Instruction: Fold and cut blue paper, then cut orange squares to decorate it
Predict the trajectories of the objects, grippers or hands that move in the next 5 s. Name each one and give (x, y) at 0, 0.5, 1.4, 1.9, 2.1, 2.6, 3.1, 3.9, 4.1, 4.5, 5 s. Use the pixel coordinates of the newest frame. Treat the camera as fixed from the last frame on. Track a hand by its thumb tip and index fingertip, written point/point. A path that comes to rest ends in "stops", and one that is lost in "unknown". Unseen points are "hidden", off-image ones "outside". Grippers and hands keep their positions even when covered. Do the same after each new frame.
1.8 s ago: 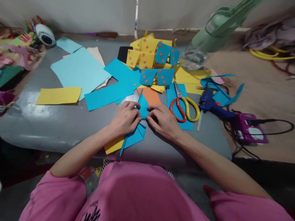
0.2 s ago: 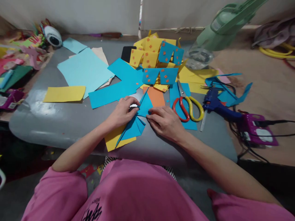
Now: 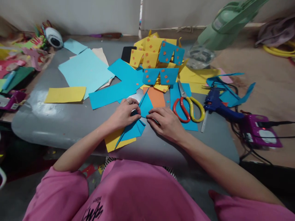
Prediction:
folded blue paper: (141, 118) (140, 118) (141, 118) (142, 118) (142, 119) (142, 119) (142, 118) (142, 119) (142, 119) (140, 116) (139, 111)
left hand: (141, 114)/(140, 114) (137, 110)/(139, 106) (139, 113)/(138, 115) (140, 113)/(138, 115) (140, 113)/(137, 114) (139, 112)/(138, 113) (139, 113)/(142, 108) (143, 114)/(144, 108) (143, 114)/(144, 107) (133, 103)/(134, 105) (134, 100)/(132, 108)
right hand: (147, 119)/(145, 117) (145, 117)/(145, 117) (146, 114)/(148, 118) (147, 114)/(149, 118) (148, 114)/(151, 117) (149, 114)/(147, 115) (150, 118)/(146, 117) (157, 121)/(147, 118) (159, 122)/(151, 119) (154, 115)/(154, 114) (148, 111)/(149, 113)

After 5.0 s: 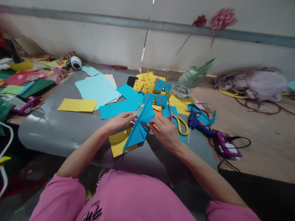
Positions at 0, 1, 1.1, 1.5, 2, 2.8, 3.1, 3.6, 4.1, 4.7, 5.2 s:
folded blue paper: (142, 123) (143, 125) (141, 126) (145, 119) (144, 116) (142, 106) (142, 105) (142, 105) (138, 104) (142, 99) (140, 105)
left hand: (139, 114)/(136, 120) (136, 109)/(136, 109) (135, 108)/(135, 107) (133, 110)/(130, 109) (128, 110)/(125, 110) (136, 104)/(135, 108) (137, 106)/(136, 108) (137, 107)/(134, 108) (137, 105)/(135, 107) (132, 99)/(132, 102) (127, 94)/(128, 97)
right hand: (148, 123)/(149, 125) (147, 137)/(150, 125) (150, 135)/(151, 124) (161, 118)/(160, 112) (162, 112)/(164, 116) (159, 108)/(161, 112) (159, 108)/(161, 112) (158, 109)/(159, 113) (154, 111)/(155, 114) (160, 107)/(160, 110) (164, 107)/(162, 107)

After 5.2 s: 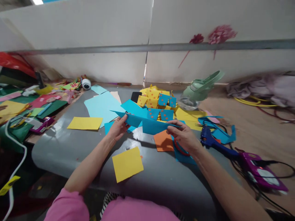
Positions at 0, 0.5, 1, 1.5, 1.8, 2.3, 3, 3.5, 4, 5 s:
folded blue paper: (142, 123) (147, 140) (143, 143) (143, 141) (144, 140) (143, 139) (145, 130) (145, 127) (147, 126) (145, 130)
left hand: (128, 113)/(130, 114) (143, 150)/(147, 148) (140, 156)/(140, 157) (140, 149)/(135, 156) (139, 148)/(135, 149) (141, 153)/(142, 146) (143, 132)/(146, 131) (151, 124)/(147, 123) (156, 120)/(151, 123) (156, 122)/(151, 125)
right hand: (167, 125)/(166, 124) (154, 159)/(148, 159) (148, 160)/(149, 155) (146, 154)/(149, 154) (146, 153)/(148, 152) (149, 151)/(147, 149) (153, 135)/(150, 131) (161, 123)/(159, 128) (159, 124)/(159, 122) (157, 127)/(159, 126)

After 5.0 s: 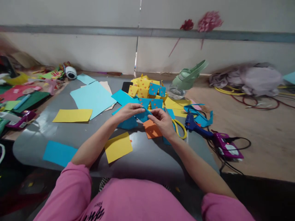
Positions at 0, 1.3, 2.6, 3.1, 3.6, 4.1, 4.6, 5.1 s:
folded blue paper: (136, 118) (136, 123) (136, 120) (135, 121) (134, 123) (132, 139) (143, 130) (141, 130)
short yellow paper rectangle: (118, 147) (118, 147) (118, 147) (118, 147) (118, 147) (118, 147) (122, 142) (120, 137)
left hand: (147, 110)/(142, 113) (145, 112)/(145, 113) (146, 110)/(141, 116) (147, 111)/(141, 116) (143, 111)/(143, 113) (144, 113)/(144, 116) (139, 109)/(140, 111) (144, 111)/(143, 115)
right hand: (147, 114)/(150, 114) (146, 116)/(147, 116) (147, 115)/(147, 119) (146, 117)/(147, 118) (146, 116)/(147, 117) (145, 118)/(145, 119) (128, 160)/(126, 142) (113, 159)/(116, 153)

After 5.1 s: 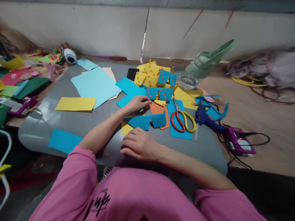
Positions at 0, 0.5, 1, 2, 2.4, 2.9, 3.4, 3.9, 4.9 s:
folded blue paper: (147, 122) (147, 122) (149, 105) (143, 108) stops
short yellow paper rectangle: (128, 128) (142, 128) stops
left hand: (152, 102)/(150, 105) (169, 99)/(165, 102) (164, 91)/(162, 88) (149, 96)/(154, 95) (151, 95)/(151, 93) (156, 93)/(150, 94) (156, 93)/(151, 95) (161, 95)/(148, 98) (153, 98)/(153, 98)
right hand: (119, 150)/(122, 143) (129, 137)/(133, 136) (175, 96)/(177, 89) (158, 101)/(156, 99) (158, 101)/(158, 97) (158, 103)/(157, 98) (158, 101)/(158, 104) (158, 103)/(156, 103) (155, 105)/(154, 106)

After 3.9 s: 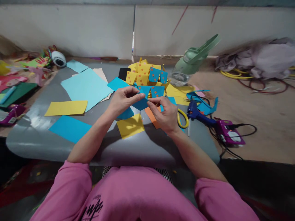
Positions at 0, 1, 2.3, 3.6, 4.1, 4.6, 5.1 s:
folded blue paper: (135, 107) (135, 106) (132, 113) (134, 119) (133, 117) (135, 112) (133, 113)
left hand: (149, 94)/(139, 98) (142, 97)/(143, 97) (143, 99)/(143, 100) (148, 103)/(144, 107) (144, 98)/(140, 102) (144, 92)/(139, 96) (146, 93)/(139, 96)
right hand: (148, 102)/(146, 102) (145, 104)/(145, 105) (145, 103)/(147, 106) (145, 105)/(145, 106) (147, 103)/(148, 108) (149, 102)/(148, 98) (149, 102)/(148, 102)

